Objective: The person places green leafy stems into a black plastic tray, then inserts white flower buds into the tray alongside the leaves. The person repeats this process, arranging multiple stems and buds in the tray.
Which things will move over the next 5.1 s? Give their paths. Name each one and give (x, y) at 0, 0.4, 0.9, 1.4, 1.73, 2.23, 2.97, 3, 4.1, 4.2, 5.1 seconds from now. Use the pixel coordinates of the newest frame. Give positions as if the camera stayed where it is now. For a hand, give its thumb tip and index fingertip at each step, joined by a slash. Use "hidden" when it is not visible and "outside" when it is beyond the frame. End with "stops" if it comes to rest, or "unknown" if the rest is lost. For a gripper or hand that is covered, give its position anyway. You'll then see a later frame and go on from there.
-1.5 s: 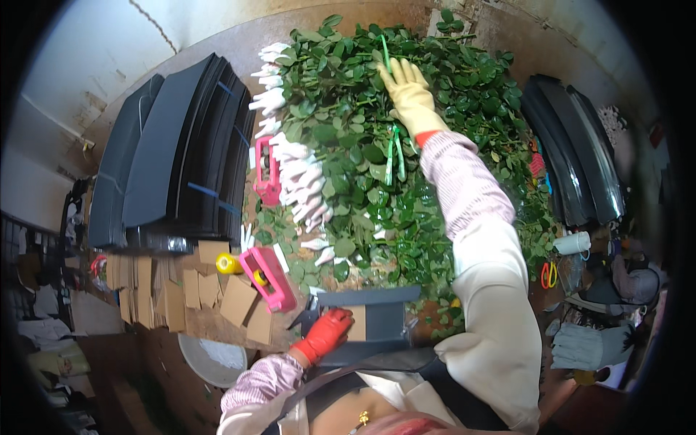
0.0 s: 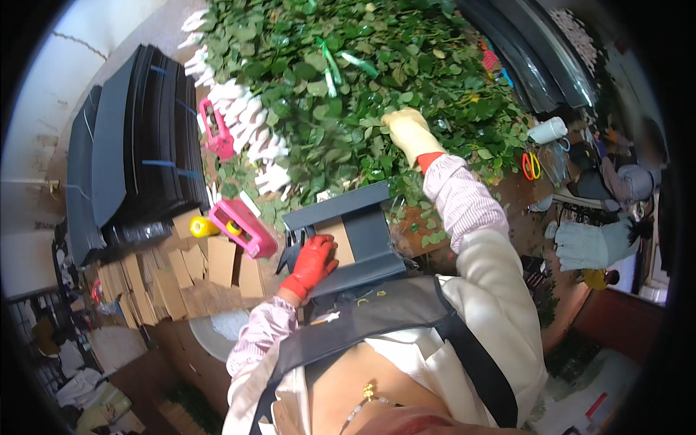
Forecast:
leafy rose stem: hidden hidden hidden (405, 226) (398, 238) (397, 238) (388, 247) (387, 247) hidden hidden hidden
leafy rose stem: hidden hidden hidden hidden hidden (352, 131) (392, 212) (392, 212) (399, 235) hidden hidden
leafy rose stem: hidden hidden hidden hidden hidden hidden hidden hidden (350, 150) (376, 204) (395, 231)
left hand: (336, 266)/(336, 248) (333, 262)/(332, 245) (332, 256)/(333, 244) (333, 265)/(323, 232) (333, 265)/(332, 251) (338, 265)/(339, 250) (335, 253)/(337, 231) (334, 252)/(338, 234) (336, 247)/(333, 236) (329, 250)/(326, 236) (341, 244)/(332, 225)
right hand: (399, 133)/(388, 124) (398, 119)/(388, 113) (416, 117)/(400, 109) (447, 214)/(431, 210) (421, 197)/(412, 182) (441, 142)/(423, 119) (449, 198)/(428, 185) (449, 199)/(428, 184) (426, 113)/(407, 104) (440, 160)/(420, 162) (378, 155)/(372, 134)

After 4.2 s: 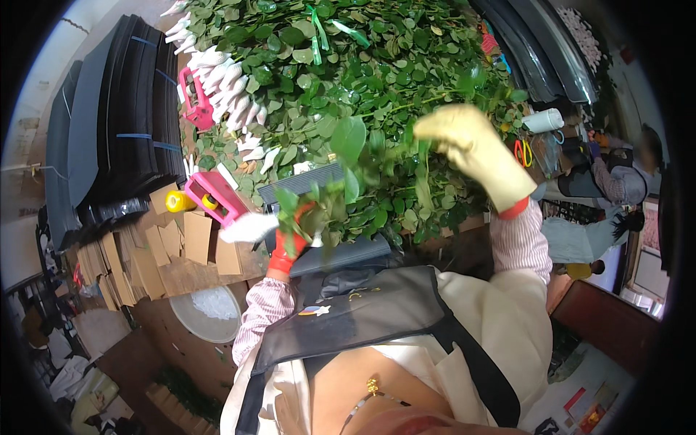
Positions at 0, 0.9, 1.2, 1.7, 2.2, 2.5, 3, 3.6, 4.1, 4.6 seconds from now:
leafy rose stem: (364, 174) (382, 206) (379, 208) hidden hidden hidden hidden hidden hidden hidden
bunch of leafy roses: hidden hidden outside outside outside (321, 71) hidden hidden hidden hidden
leafy rose stems: hidden hidden hidden hidden hidden hidden (355, 1) (366, 187) (379, 176) (381, 179)
left hand: (312, 222)/(310, 206) (325, 215)/(317, 195) (327, 219)/(318, 200) (327, 234)/(320, 234) (328, 229)/(323, 219) (327, 222)/(317, 204) (324, 214)/(311, 196) (325, 212)/(317, 198) (304, 194)/(301, 191) (307, 201)/(300, 198)
right hand: (437, 134)/(416, 134) (370, 125)/(366, 104) (331, 2)/outside outside outside (396, 68)/(380, 53) (448, 83)/(422, 48) (398, 187)/(386, 164) (344, 189)/(340, 176) (346, 181)/(340, 171)

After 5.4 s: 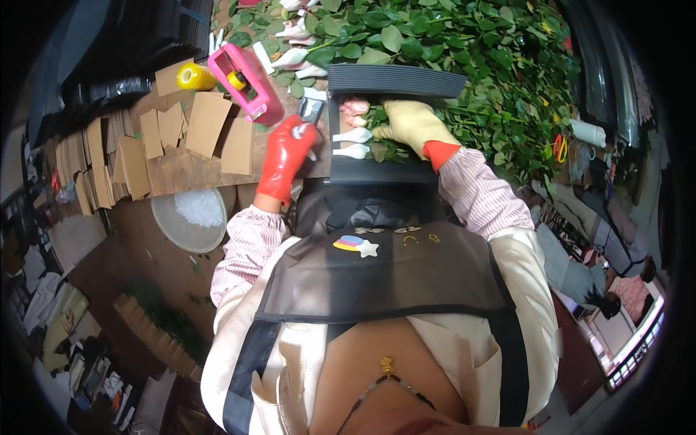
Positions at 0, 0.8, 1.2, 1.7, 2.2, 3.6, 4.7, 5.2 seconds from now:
leafy rose stems: (440, 117) (426, 115) (426, 115) (426, 115) (426, 115) (433, 114) (436, 112) hidden
white mesh bud sleeves: (303, 138) (347, 143) (329, 150) hidden hidden hidden hidden hidden
left hand: (312, 128)/(309, 125) (348, 150)/(341, 139) (315, 146)/(317, 150) (302, 152)/(292, 137) (358, 153)/(346, 107) (359, 127)/(342, 109) (360, 115)/(341, 104) (133, 14)/(82, 20)
right hand: (380, 136)/(388, 109) (378, 154)/(385, 147) (378, 150)/(380, 146) (368, 145)/(372, 140) (411, 169)/(381, 134) (372, 114)/(374, 109) (374, 110)/(374, 105) (378, 125)/(370, 98)

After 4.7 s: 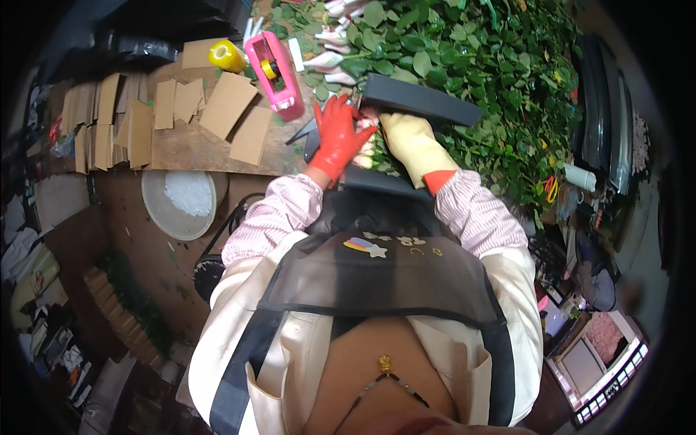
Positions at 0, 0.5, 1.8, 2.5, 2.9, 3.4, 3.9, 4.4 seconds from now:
black corrugated sheet: hidden outside (430, 85) (404, 80) (436, 68) (430, 76) (417, 92) (401, 94)
brown cardboard piece: (228, 104) (228, 104) (228, 104) (228, 104) (227, 104) (358, 139) (377, 139) (375, 141)
left hand: (373, 129)/(358, 115) outside (386, 152)/(401, 137) (392, 158)/(402, 124) (402, 145)/(404, 113) (403, 158)/(410, 139) (349, 134)/(357, 120) (367, 154)/(371, 146)
right hand: (387, 127)/(387, 122) (397, 138)/(393, 112) (399, 164)/(396, 149) (376, 109)/(373, 87) (251, 103)/(231, 92) (375, 142)/(377, 144) (389, 141)/(392, 153) (481, 85)/(483, 58)

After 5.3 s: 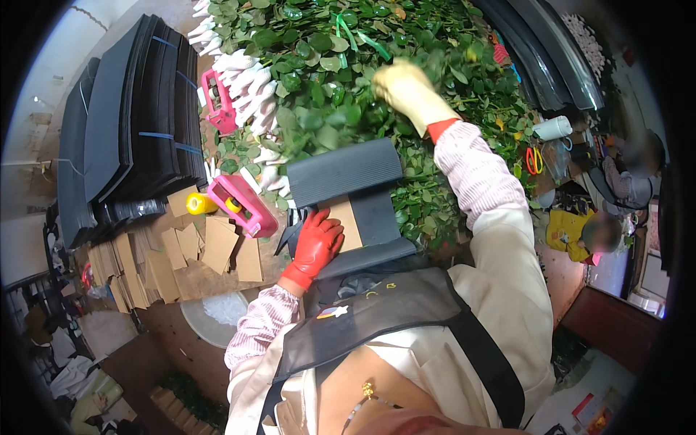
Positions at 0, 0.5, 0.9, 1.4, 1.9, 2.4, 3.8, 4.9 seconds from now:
brown cardboard piece: (344, 224) (343, 217) (344, 224) (337, 213) (338, 212) (336, 215) (335, 211) hidden
leafy rose stem: (348, 114) (393, 102) (409, 104) (426, 220) (412, 220) (408, 228) (410, 232) hidden
leafy rose stem: hidden hidden hidden hidden (385, 129) (381, 122) (411, 207) hidden
leafy rose stem: hidden hidden hidden hidden hidden hidden (383, 83) (411, 210)
left hand: (339, 236)/(342, 228) (343, 232)/(343, 224) (342, 239)/(341, 224) (340, 252)/(337, 212) (339, 243)/(343, 230) (343, 250)/(342, 237) (341, 237)/(341, 227) (343, 228)/(341, 212)
right hand: (381, 92)/(378, 89) (448, 105)/(436, 95) (492, 144)/(477, 118) (473, 218)/(457, 211) (430, 136)/(419, 130) (428, 118)/(428, 93) (458, 111)/(449, 96) (414, 75)/(405, 66)

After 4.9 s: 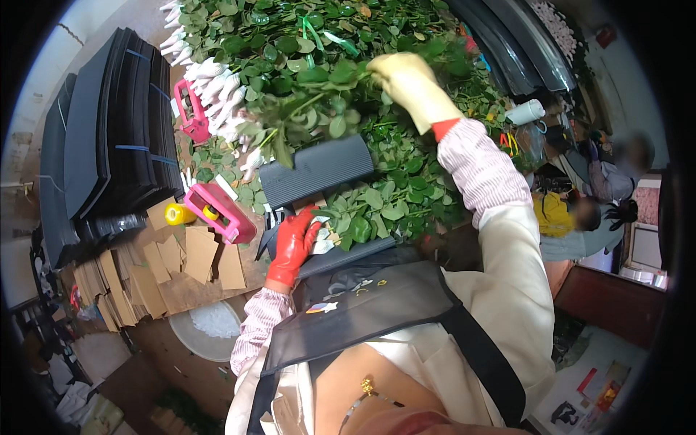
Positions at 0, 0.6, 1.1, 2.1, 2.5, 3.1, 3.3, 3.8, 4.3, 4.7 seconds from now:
leafy rose stem: (332, 92) (379, 190) (377, 201) (377, 200) hidden hidden hidden hidden hidden hidden
leafy rose stem: hidden hidden (344, 124) (382, 175) (374, 176) (376, 173) (374, 178) (375, 181) (378, 178) (370, 179)
white mesh bud sleeves: hidden hidden hidden (304, 202) (311, 194) (282, 230) (304, 208) (290, 222) (275, 232) (303, 235)
left hand: (320, 227)/(317, 212) (313, 226)/(298, 208) (315, 225)/(309, 204) (323, 220)/(310, 206) (325, 217)/(313, 202) (269, 217)/(272, 220) (305, 207)/(295, 210) (303, 220)/(289, 218) (266, 225)/(270, 231) (309, 226)/(305, 230)
right hand: (380, 69)/(371, 62) (434, 173)/(416, 163) (396, 131)/(391, 117) (448, 166)/(438, 151) (332, 200)/(334, 187) (336, 195)/(340, 189) (335, 197)/(341, 190) (336, 213)/(340, 194) (339, 213)/(340, 192) (332, 225)/(341, 214)

